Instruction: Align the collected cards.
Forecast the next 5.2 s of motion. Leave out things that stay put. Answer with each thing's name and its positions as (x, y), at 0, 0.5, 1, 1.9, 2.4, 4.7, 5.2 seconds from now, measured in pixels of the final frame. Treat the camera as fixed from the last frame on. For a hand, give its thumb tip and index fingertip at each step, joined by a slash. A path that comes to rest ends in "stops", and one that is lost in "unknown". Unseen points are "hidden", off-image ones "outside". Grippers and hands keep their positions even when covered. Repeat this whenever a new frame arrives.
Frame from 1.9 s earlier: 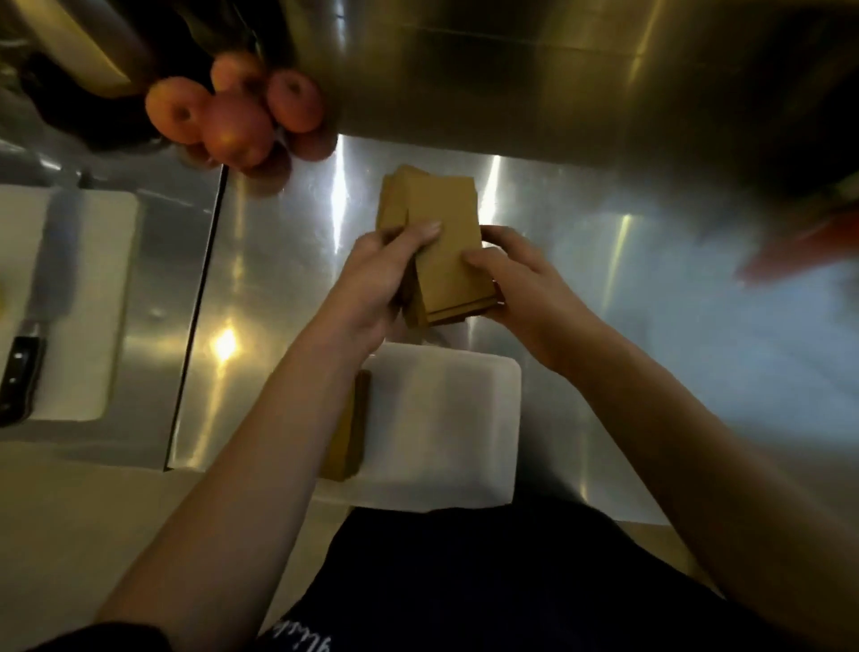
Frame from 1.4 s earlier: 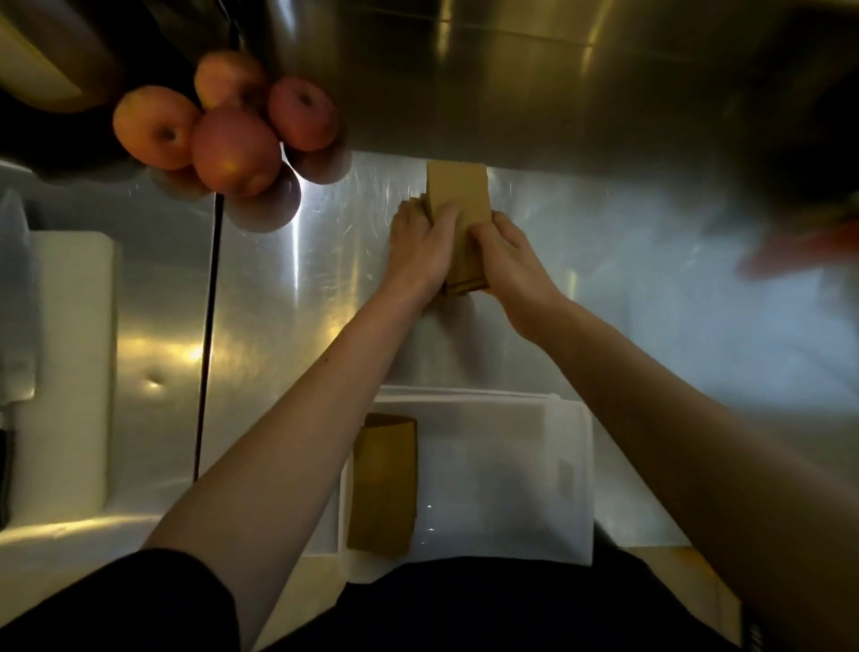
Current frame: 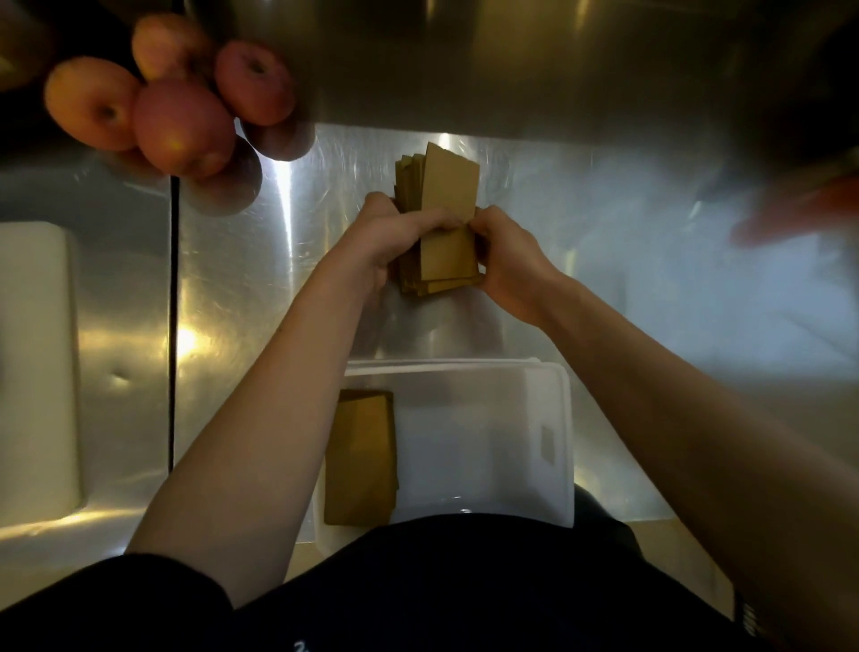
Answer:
stack of brown cardboard cards: (440, 222) (553, 272) (729, 292) (739, 306) (723, 307) (720, 308) (729, 312)
left hand: (464, 213)/(415, 208) (588, 283)/(519, 226) (736, 332)/(708, 255) (760, 293)/(698, 263) (710, 295)/(679, 267) (705, 289)/(683, 288) (708, 292)/(694, 269)
right hand: (473, 219)/(455, 217) (622, 215)/(554, 238) (784, 278)/(733, 257) (786, 296)/(720, 277) (780, 295)/(708, 278) (768, 286)/(718, 283) (772, 287)/(720, 279)

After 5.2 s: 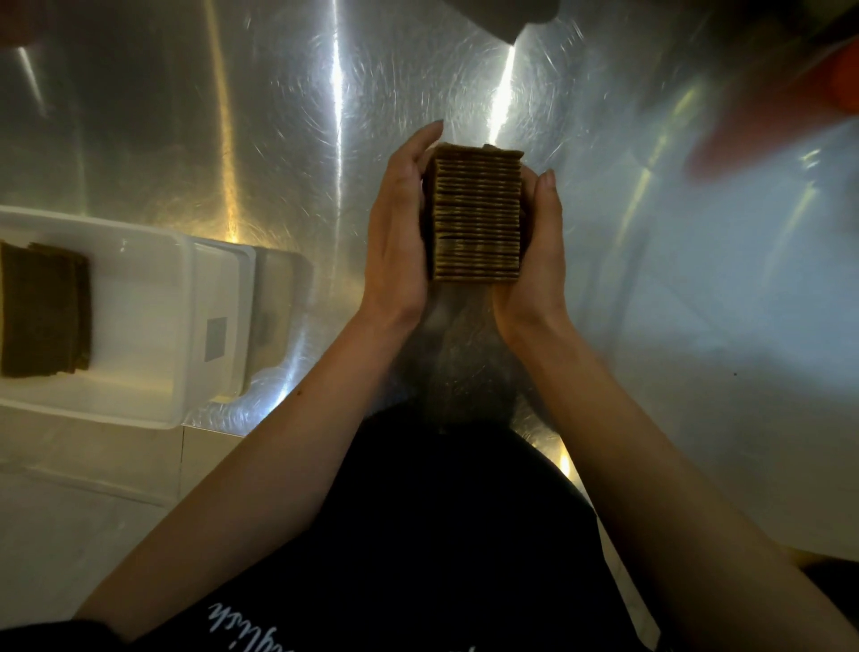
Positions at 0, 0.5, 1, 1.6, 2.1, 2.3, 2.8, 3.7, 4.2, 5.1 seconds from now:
stack of brown cardboard cards: (475, 214) (480, 209) (485, 205) (513, 181) (500, 183) (484, 189) (477, 221) (480, 239) (484, 229) (479, 235)

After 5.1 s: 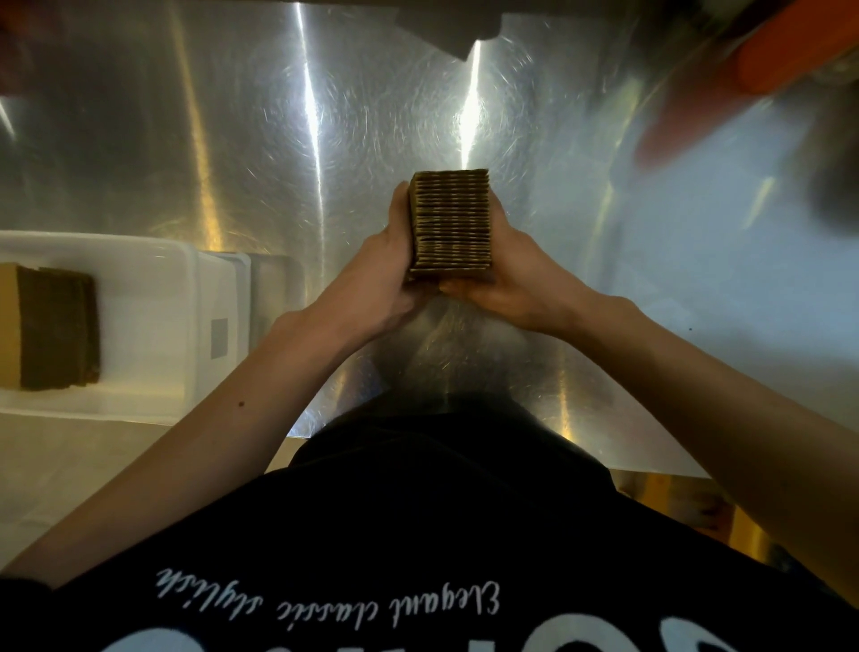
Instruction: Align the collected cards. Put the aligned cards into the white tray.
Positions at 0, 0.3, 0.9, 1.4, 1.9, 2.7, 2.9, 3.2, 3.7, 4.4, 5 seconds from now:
stack of brown cardboard cards: (450, 222) (449, 223) (449, 227) (445, 219) (442, 275) (123, 329) (77, 318) (89, 321) (143, 321) (155, 320) (174, 317)
left hand: (446, 277)/(420, 178) (448, 272)/(412, 177) (448, 280)/(421, 196) (443, 291)/(420, 205) (434, 309)/(421, 245) (57, 338)/(133, 306) (38, 311)/(87, 299) (53, 311)/(107, 302) (120, 305)/(169, 311) (136, 305)/(173, 304) (142, 305)/(175, 300)
right hand: (436, 282)/(459, 181) (446, 280)/(469, 187) (440, 280)/(457, 190) (446, 273)/(459, 188) (450, 288)/(458, 233) (97, 344)/(173, 306) (52, 326)/(114, 317) (65, 317)/(110, 313) (120, 314)/(149, 318) (132, 321)/(152, 318) (198, 299)/(210, 312)

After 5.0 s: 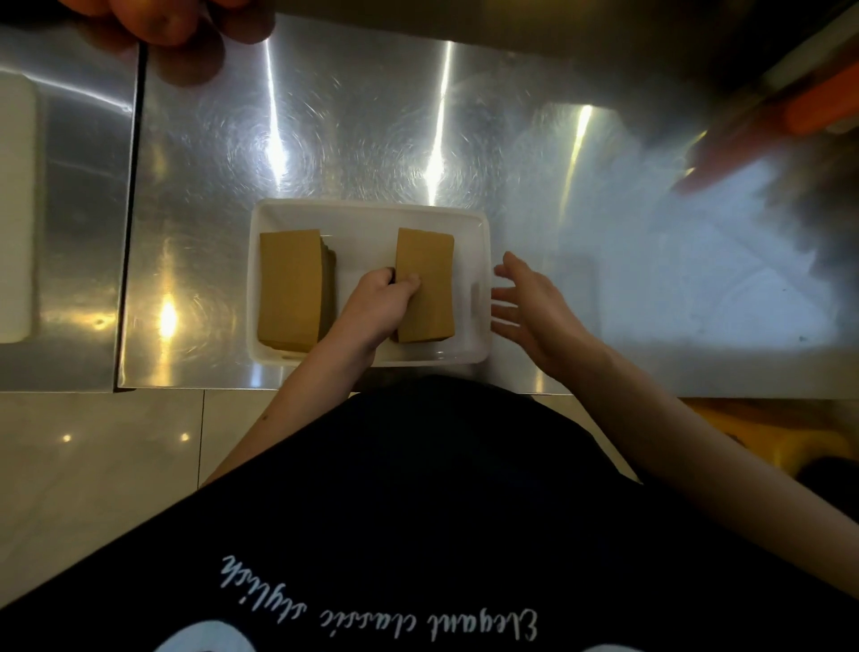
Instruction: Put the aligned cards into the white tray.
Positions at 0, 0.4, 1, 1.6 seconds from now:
stack of brown cardboard cards: (424, 285) (448, 289) (456, 285) (456, 288)
left hand: (412, 271)/(413, 273) (436, 272)/(432, 274) (453, 251)/(445, 264) (442, 266)/(420, 259)

